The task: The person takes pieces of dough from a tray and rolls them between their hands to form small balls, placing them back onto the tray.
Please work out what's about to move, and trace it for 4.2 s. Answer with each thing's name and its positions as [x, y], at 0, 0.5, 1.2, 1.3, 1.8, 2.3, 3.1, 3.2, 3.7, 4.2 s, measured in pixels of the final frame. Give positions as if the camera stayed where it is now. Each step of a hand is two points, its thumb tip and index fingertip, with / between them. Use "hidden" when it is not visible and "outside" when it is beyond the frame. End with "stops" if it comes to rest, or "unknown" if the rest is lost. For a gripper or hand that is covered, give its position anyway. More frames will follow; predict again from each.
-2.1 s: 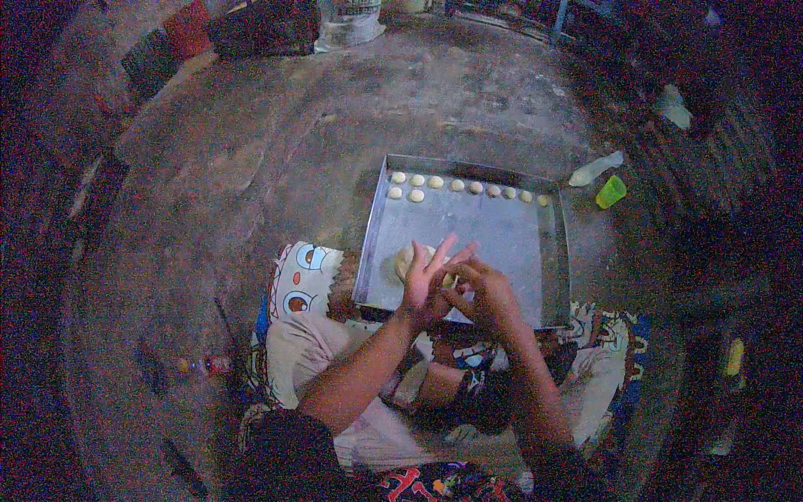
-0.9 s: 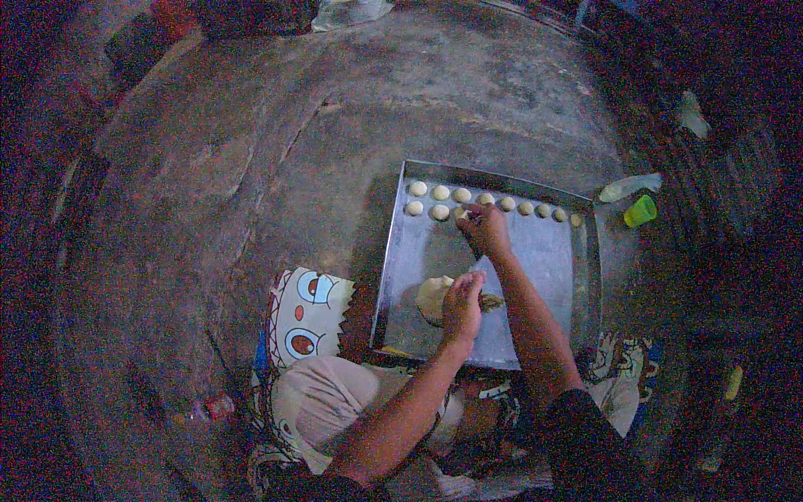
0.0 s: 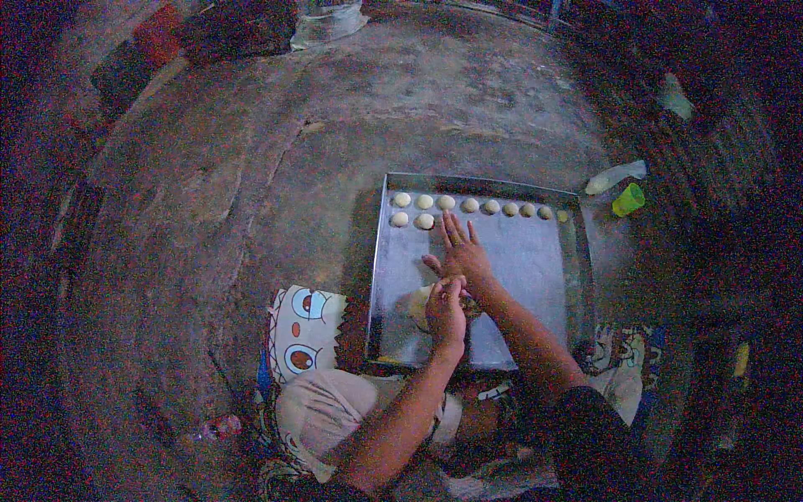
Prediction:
small dough ball: [448, 223] [465, 222] [471, 218] [490, 205] stops
large lump of dough: [427, 305] [427, 305] [427, 305] [427, 305] [467, 309] [472, 298] [483, 282] [479, 280] [494, 280] [479, 277]
left hand: [456, 281]/[462, 283] [473, 276]/[479, 277] [483, 274]/[490, 275] [484, 274]/[486, 275] [487, 310]/[495, 288] [486, 287]/[491, 276] [476, 275]/[485, 270] [473, 273]/[481, 269] [475, 266]/[479, 258] [476, 267]/[481, 262]
right hand: [430, 257]/[444, 220] [457, 245]/[458, 218] [464, 247]/[466, 217] [471, 247]/[478, 220] [499, 308]/[506, 295] [493, 290]/[501, 284] [485, 278]/[494, 273] [480, 281]/[491, 275] [486, 273]/[492, 265] [509, 263]/[512, 261]

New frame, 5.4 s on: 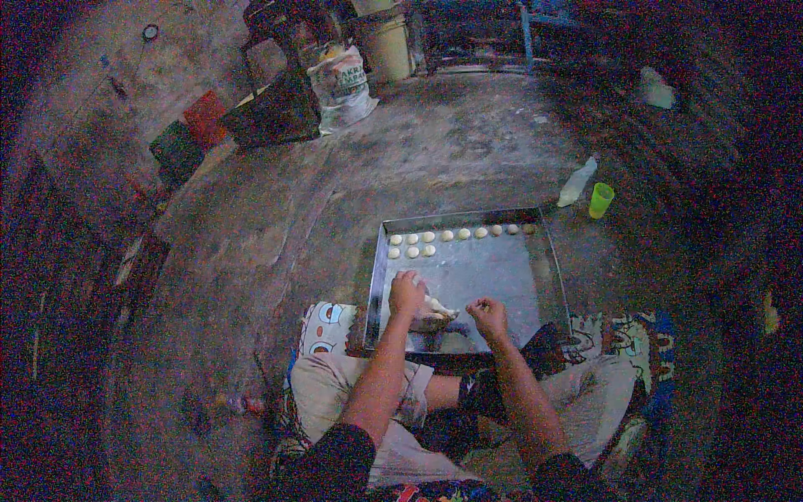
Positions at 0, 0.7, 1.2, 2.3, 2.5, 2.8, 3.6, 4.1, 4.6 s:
large lump of dough: [425, 312] [425, 312] [425, 312] [403, 312] [415, 324] stops
small piece of dough: [478, 306] [459, 311] [478, 307] [454, 321] [458, 328] [456, 331] stops
left hand: [425, 282]/[414, 276] [398, 257]/[399, 243] [430, 283]/[429, 270] [437, 318]/[441, 310] [424, 298]/[417, 284] [405, 280]/[387, 262] [394, 271]/[383, 249] [404, 283]/[384, 261] [407, 277]/[388, 255]
right hand: [467, 307]/[473, 308] [447, 312]/[454, 316] [472, 301]/[470, 303] [447, 315]/[450, 319] [451, 326]/[456, 331] [445, 327]/[453, 333] stops

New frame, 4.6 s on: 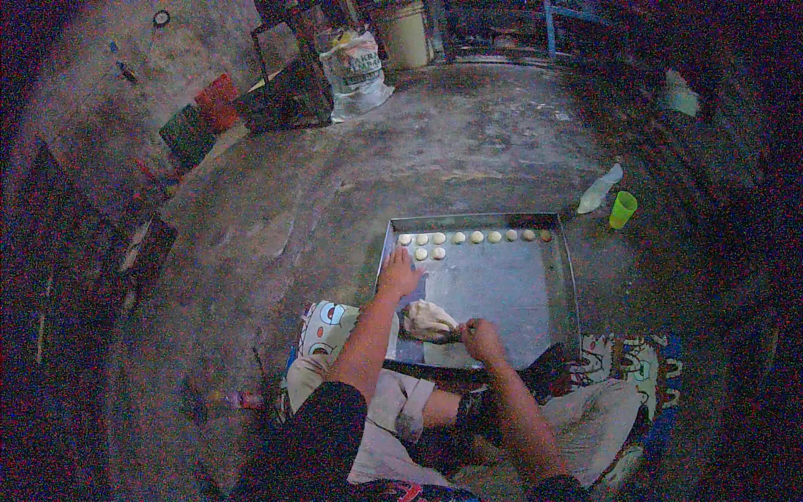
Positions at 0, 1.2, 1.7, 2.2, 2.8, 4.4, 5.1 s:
large lump of dough: [428, 321] [406, 305] [415, 310] [415, 310] [437, 317] [475, 315] [477, 329]
small piece of dough: [469, 329] [464, 295] [466, 305] [462, 306] [436, 294] [461, 297] [473, 305]
left hand: [422, 271]/[403, 249] [441, 310]/[442, 305] [457, 311]/[458, 295] [460, 314]/[463, 297] [430, 288]/[444, 292] [464, 307]/[461, 294] [473, 306]/[477, 302]
right hand: [460, 327]/[465, 332] [461, 288]/[457, 295] [473, 305]/[466, 304] [468, 310]/[465, 306] [457, 327]/[458, 321] [505, 300]/[499, 307] [481, 314]/[482, 308]

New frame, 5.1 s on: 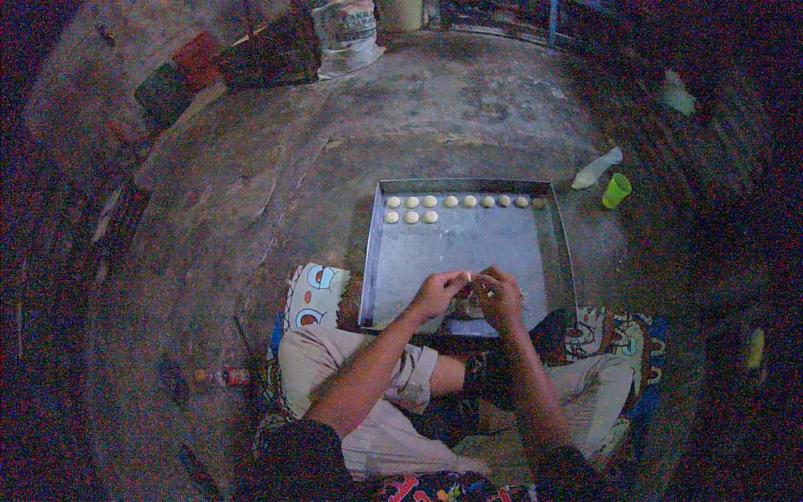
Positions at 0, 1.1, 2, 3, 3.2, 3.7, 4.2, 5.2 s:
large lump of dough: [469, 301] [443, 293] [436, 305] stops
small piece of dough: [465, 276] [443, 251] [479, 284] [470, 289] [467, 285] [470, 270] [496, 258] [503, 268]
left hand: [466, 276]/[469, 273] [450, 249]/[456, 250] [482, 281]/[486, 285] [468, 277]/[467, 278] [466, 276]/[462, 283] [472, 267]/[476, 260] [494, 259]/[507, 249] [512, 276]/[509, 254]
right hand: [474, 285]/[475, 279] [453, 298]/[458, 281] [490, 274]/[488, 274] [468, 299]/[473, 287] [472, 300]/[472, 291] [482, 270]/[470, 286] [493, 260]/[487, 278] [510, 248]/[496, 267]

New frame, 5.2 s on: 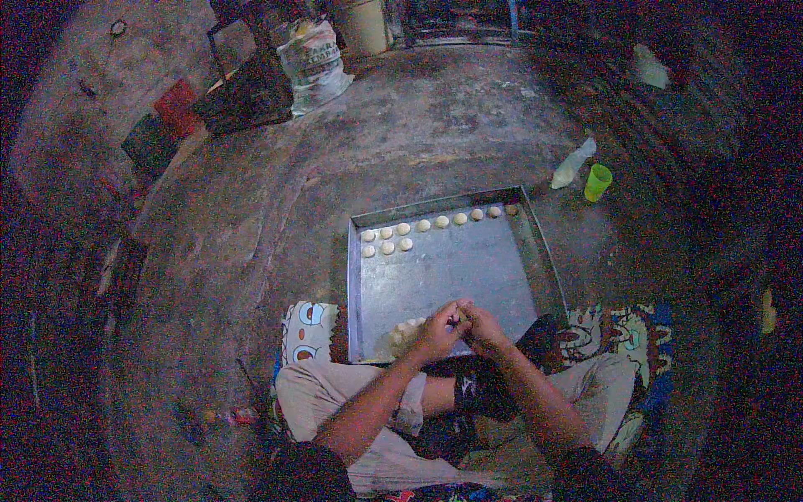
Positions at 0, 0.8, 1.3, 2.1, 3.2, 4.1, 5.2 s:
small piece of dough: [459, 316] [471, 330] [466, 339] [463, 339] [573, 328] [514, 321] [554, 310]
left hand: [467, 324]/[464, 304] [473, 339]/[476, 319] [462, 333]/[470, 322] [462, 346]/[464, 335] [577, 341]/[577, 321] [514, 328]/[519, 308] [539, 338]/[541, 319]
right hand: [465, 298]/[453, 315] [470, 329]/[462, 324] [475, 327]/[457, 335] [474, 331]/[458, 348] [580, 323]/[565, 334] [521, 314]/[510, 332] [549, 306]/[539, 310]

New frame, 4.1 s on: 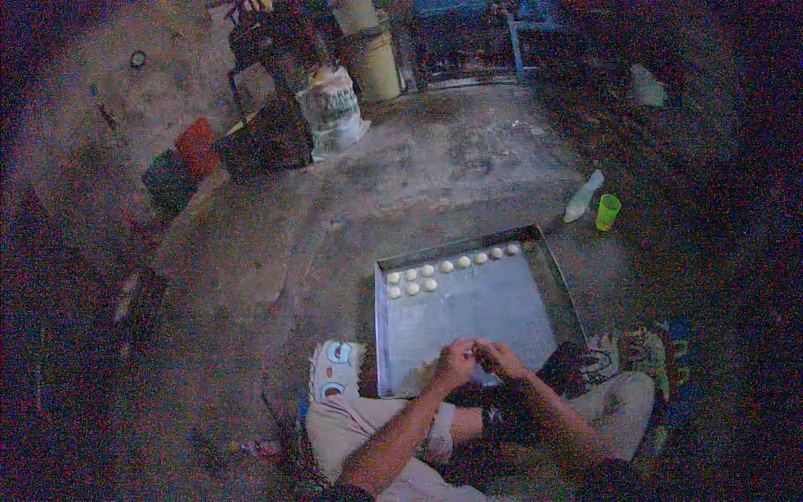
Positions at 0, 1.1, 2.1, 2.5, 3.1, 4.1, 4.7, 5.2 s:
small piece of dough: [476, 350] [515, 330] [603, 336] [544, 343] [473, 363] [455, 369] [455, 373] [471, 372]
left hand: [475, 356]/[477, 340] [497, 360]/[497, 344] [492, 385]/[494, 377] [505, 375]/[505, 361] [471, 368]/[477, 352] [447, 360]/[461, 362] [446, 365]/[457, 362] [463, 376]/[480, 360]
right hand: [479, 343]/[476, 358] [508, 329]/[503, 332] [614, 334]/[605, 319] [536, 347]/[535, 348] [475, 371]/[471, 379] [461, 375]/[460, 380] [457, 373]/[452, 373] [469, 368]/[467, 374]

